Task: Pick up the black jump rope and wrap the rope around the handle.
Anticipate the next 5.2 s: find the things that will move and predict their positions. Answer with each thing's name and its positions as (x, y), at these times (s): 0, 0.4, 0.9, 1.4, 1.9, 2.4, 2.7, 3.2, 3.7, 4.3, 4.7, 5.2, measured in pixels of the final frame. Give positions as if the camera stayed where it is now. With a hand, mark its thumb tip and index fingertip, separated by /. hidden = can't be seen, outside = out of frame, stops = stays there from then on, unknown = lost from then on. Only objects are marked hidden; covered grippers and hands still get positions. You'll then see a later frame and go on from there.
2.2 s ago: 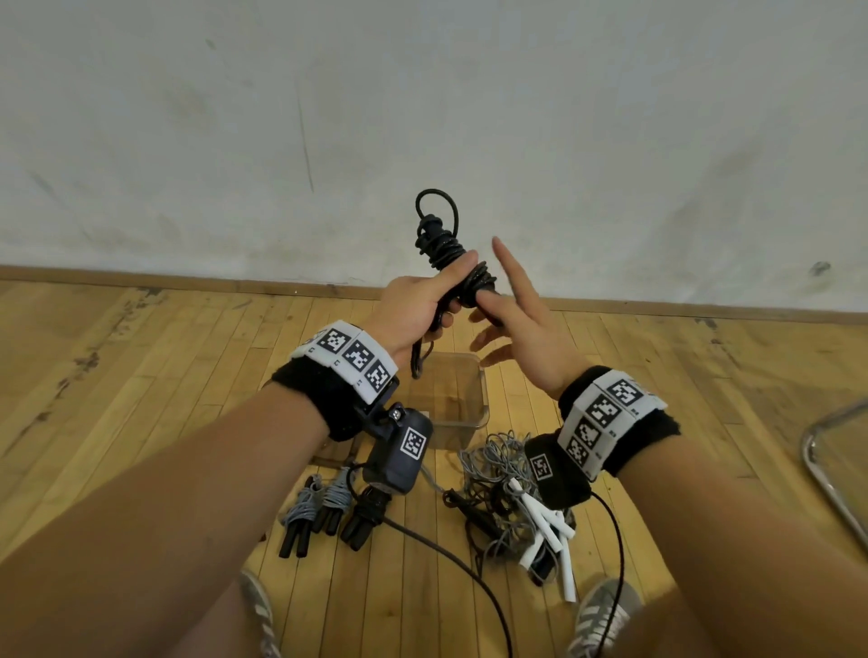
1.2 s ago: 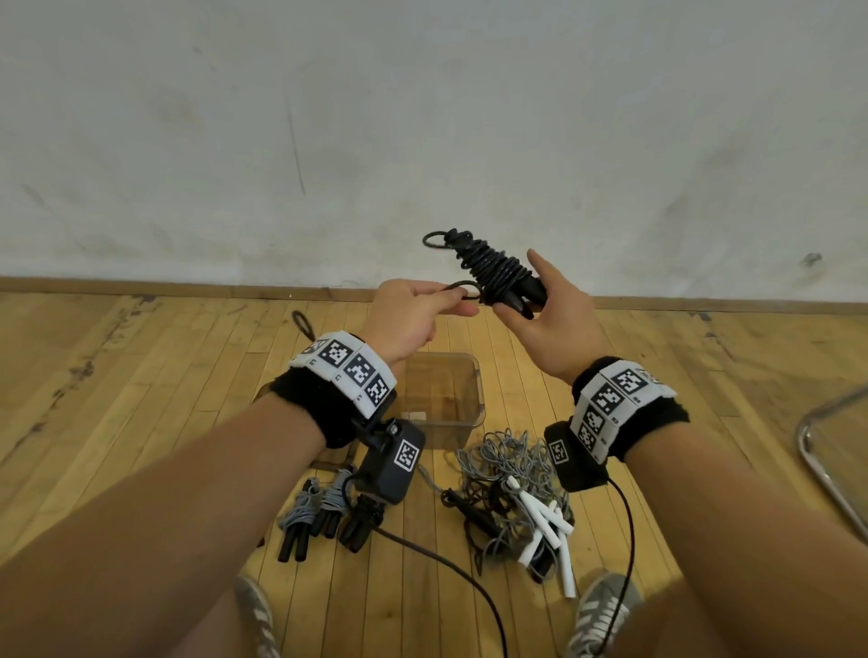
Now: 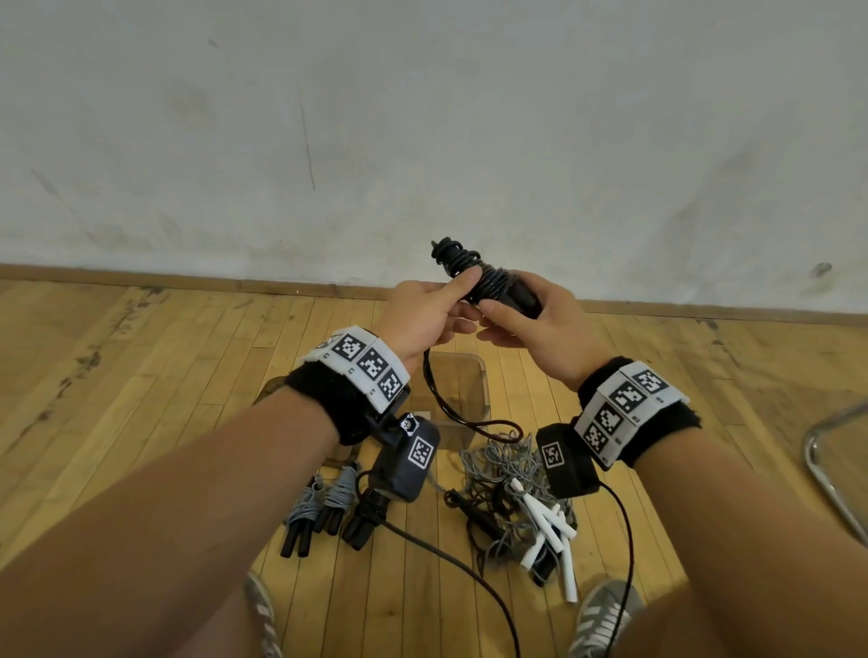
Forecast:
black jump rope: (488, 279) (500, 280) (459, 288) (485, 281) (495, 278) (479, 279) (479, 274) (489, 279) (506, 284) (493, 290) (496, 290) (502, 298)
left hand: (473, 268)/(476, 298) (469, 285)/(477, 308) (464, 262)/(454, 301) (471, 262)/(470, 292) (485, 273)/(466, 317) (472, 271)/(465, 295) (470, 284)/(456, 301) (485, 286)/(479, 295) (476, 293)/(472, 303) (480, 275)/(476, 276) (489, 282)/(478, 282) (479, 284)/(482, 279)
right hand: (485, 305)/(488, 282) (495, 317)/(518, 263) (485, 303)/(477, 265) (486, 308)/(492, 278) (487, 318)/(513, 275) (505, 284)/(502, 275) (499, 294)/(510, 256) (473, 316)/(501, 269) (487, 320)/(518, 273) (473, 315)/(495, 273) (484, 312)/(504, 281) (493, 287)/(503, 282)

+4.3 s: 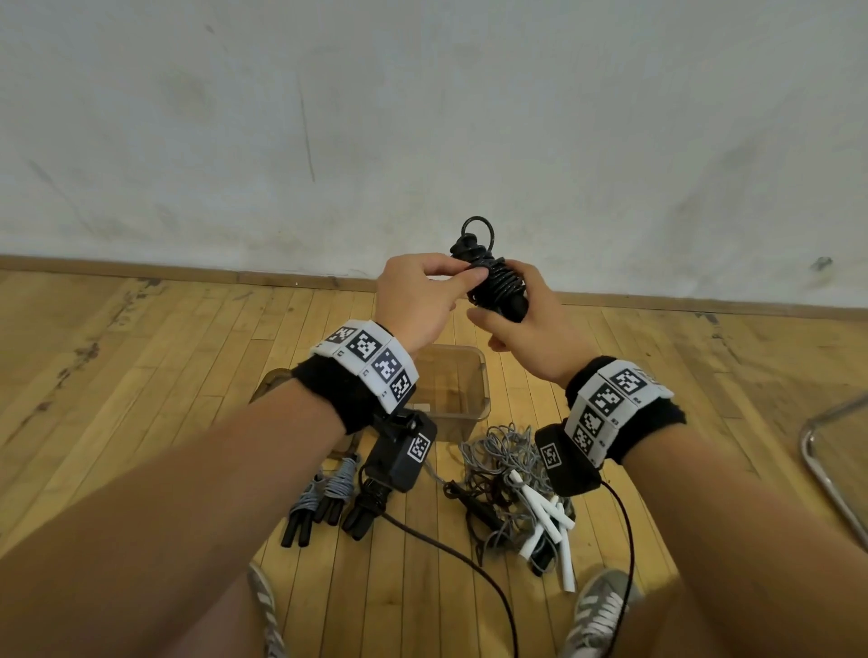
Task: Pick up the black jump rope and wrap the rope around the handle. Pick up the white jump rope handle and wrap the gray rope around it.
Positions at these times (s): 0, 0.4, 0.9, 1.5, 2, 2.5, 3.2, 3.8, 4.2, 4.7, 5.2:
black jump rope: (495, 281) (497, 281) (504, 288) (500, 294) (491, 293) (493, 309) (489, 304) (487, 291) (492, 290) (474, 313) (426, 436)
left hand: (482, 266)/(478, 266) (491, 273)/(480, 273) (481, 274)/(484, 269) (484, 287)/(496, 272) (476, 293)/(475, 285) (496, 298)/(480, 292) (481, 285)/(471, 287) (480, 290)/(474, 303) (471, 280)/(463, 290) (470, 304)/(458, 285) (430, 425)/(421, 412)
right hand: (474, 306)/(497, 264) (485, 303)/(506, 272) (495, 277)/(505, 272) (500, 276)/(495, 280) (485, 284)/(484, 277) (506, 290)/(487, 294) (499, 287)/(487, 290) (499, 286)/(489, 280) (507, 288)/(499, 280) (477, 327)/(484, 286) (422, 446)/(434, 423)

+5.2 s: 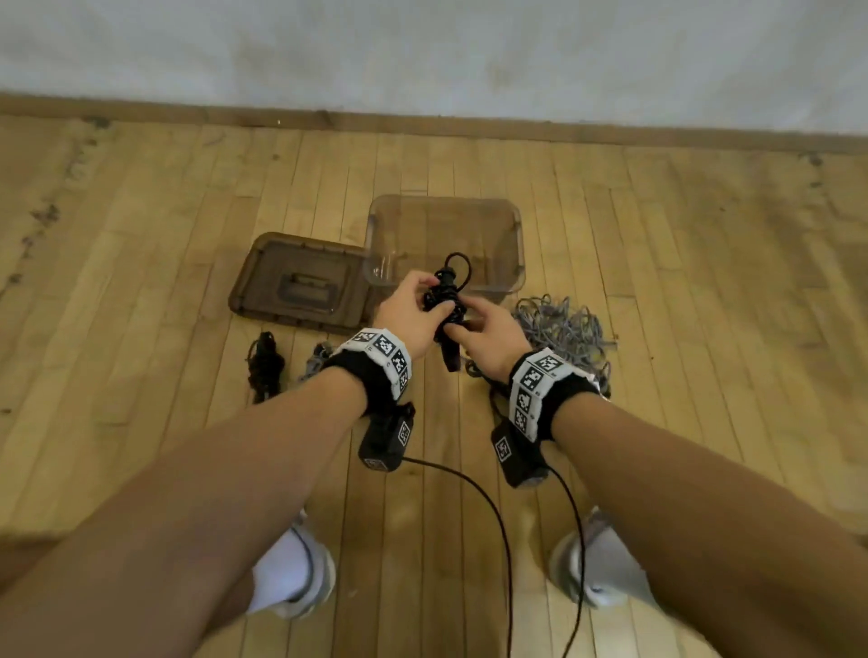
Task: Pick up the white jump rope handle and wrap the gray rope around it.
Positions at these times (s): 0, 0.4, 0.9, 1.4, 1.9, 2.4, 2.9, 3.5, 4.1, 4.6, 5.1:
black jump rope: (446, 312) (436, 374) (437, 385) (439, 396) stops
gray jump rope with white handles: (577, 387) (577, 387) (577, 387) (568, 373) (560, 336) (573, 179) (521, 9) (590, 37) (552, 153) outside (602, 24)
left hand: (451, 301)/(441, 285) (441, 361)/(430, 347) (482, 344)/(476, 345) (555, 350)/(562, 350) (536, 324)/(536, 315) (529, 155)/(541, 145) (486, 14)/(531, 47) (532, 109)/(536, 136) (536, 89)/(524, 86) (525, 65)/(561, 73) (555, 42)/(567, 80)
right hand: (442, 326)/(456, 297) (432, 382)/(429, 362) (510, 339)/(502, 337) (561, 374)/(567, 365) (560, 353)/(566, 350) (561, 199)/(568, 200) (540, 45)/(547, 64) (580, 77)/(571, 16) (543, 168)/(507, 156) (595, 20)/(602, 20) (576, 61)/(581, 29)

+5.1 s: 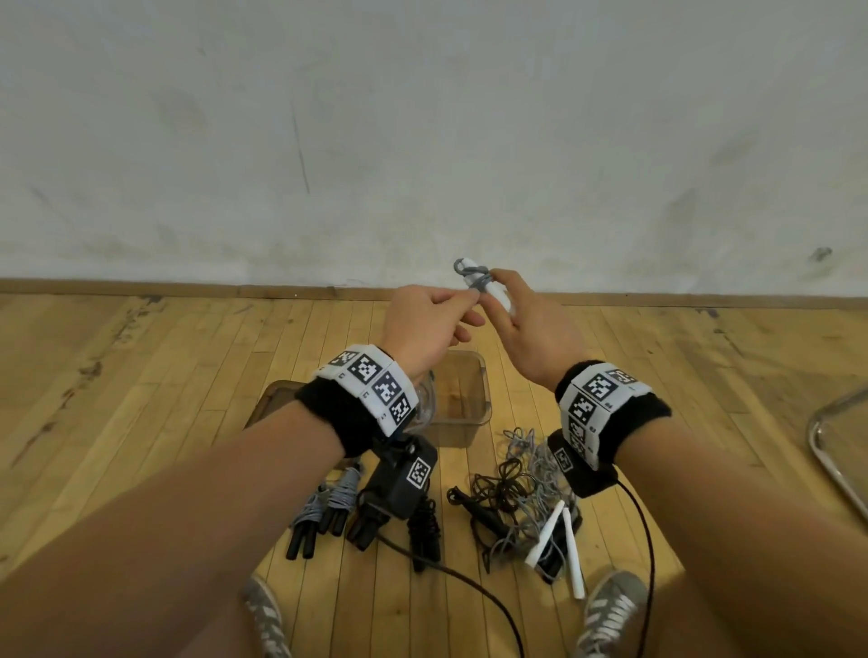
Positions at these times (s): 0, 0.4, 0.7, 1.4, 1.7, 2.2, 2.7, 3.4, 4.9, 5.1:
gray jump rope with white handles: (487, 285) (462, 287) (465, 298) (485, 288) (471, 291) (472, 303) (484, 291) (462, 291) (453, 290) (464, 297)
left hand: (471, 285)/(481, 300) (454, 260)/(457, 289) (437, 256)/(450, 281) (456, 283)/(468, 293) (461, 257)/(463, 294) (448, 263)/(455, 285) (456, 286)/(463, 297) (459, 262)/(460, 301) (453, 267)/(447, 302) (454, 267)/(443, 307)
right hand: (484, 292)/(489, 273) (463, 307)/(474, 273) (462, 303)/(463, 271) (483, 303)/(484, 266) (472, 305)/(467, 264) (457, 329)/(472, 270) (482, 309)/(481, 277) (475, 303)/(461, 267) (473, 309)/(465, 269) (454, 322)/(474, 261)

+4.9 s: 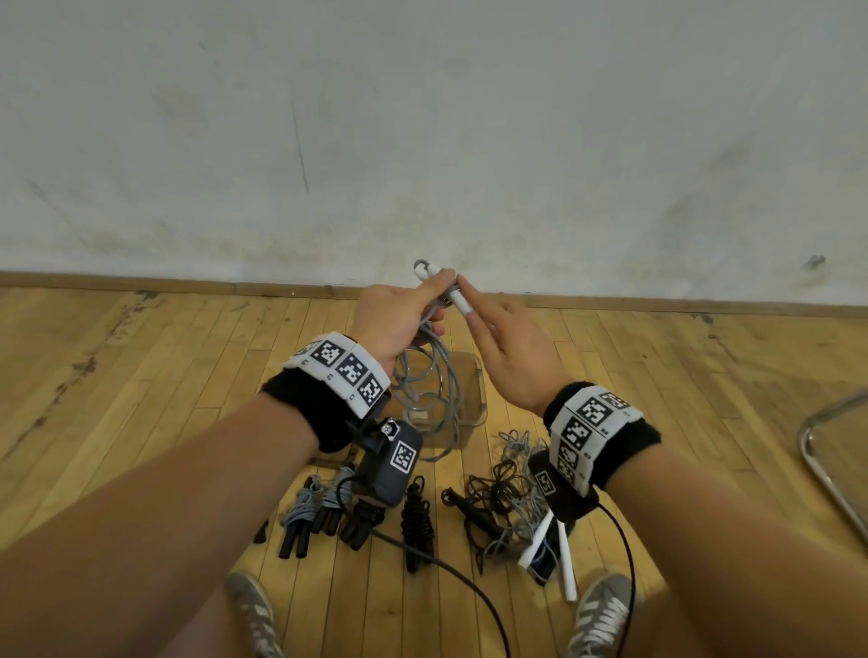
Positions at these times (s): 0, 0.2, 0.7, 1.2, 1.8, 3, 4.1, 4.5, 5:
gray jump rope with white handles: (452, 292) (462, 299) (496, 278) (492, 282) (474, 292) (464, 289) (465, 288) (476, 283) (472, 280)
left hand: (452, 269)/(445, 303) (453, 269)/(441, 309) (488, 321)/(491, 304) (453, 294)/(465, 298) (476, 286)/(470, 297) (461, 275)/(460, 294) (454, 267)/(459, 292) (455, 279)/(459, 305) (457, 279)/(462, 302)
right hand: (471, 311)/(463, 271) (452, 324)/(473, 263) (485, 305)/(484, 268) (487, 312)/(493, 264) (480, 315)/(483, 252) (467, 312)/(471, 274) (454, 316)/(473, 262) (471, 316)/(475, 269) (481, 296)/(481, 256)

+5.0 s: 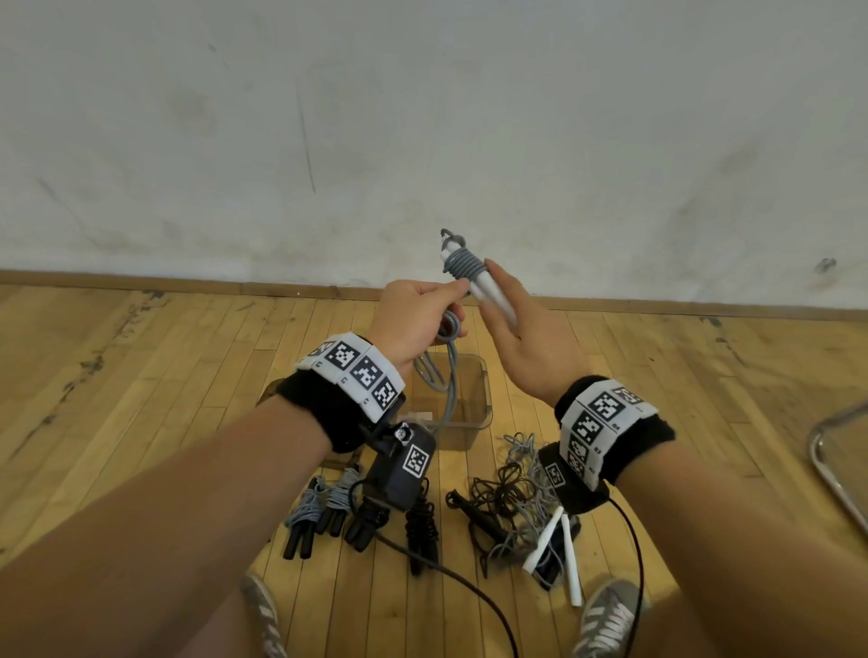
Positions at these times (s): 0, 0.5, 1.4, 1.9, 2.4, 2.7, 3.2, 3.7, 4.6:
left hand: (465, 282)/(470, 305) (460, 265)/(453, 308) (474, 269)/(466, 304) (459, 262)/(464, 301) (471, 311)/(480, 312) (468, 305)/(477, 309) (477, 282)/(477, 299) (476, 302)/(474, 294) (481, 306)/(482, 303)
right hand: (488, 299)/(489, 258) (466, 317)/(492, 253) (480, 317)/(477, 275) (478, 301)/(470, 279) (477, 310)/(496, 265) (473, 318)/(493, 269) (482, 301)/(480, 269) (502, 287)/(486, 267) (494, 311)/(496, 285)

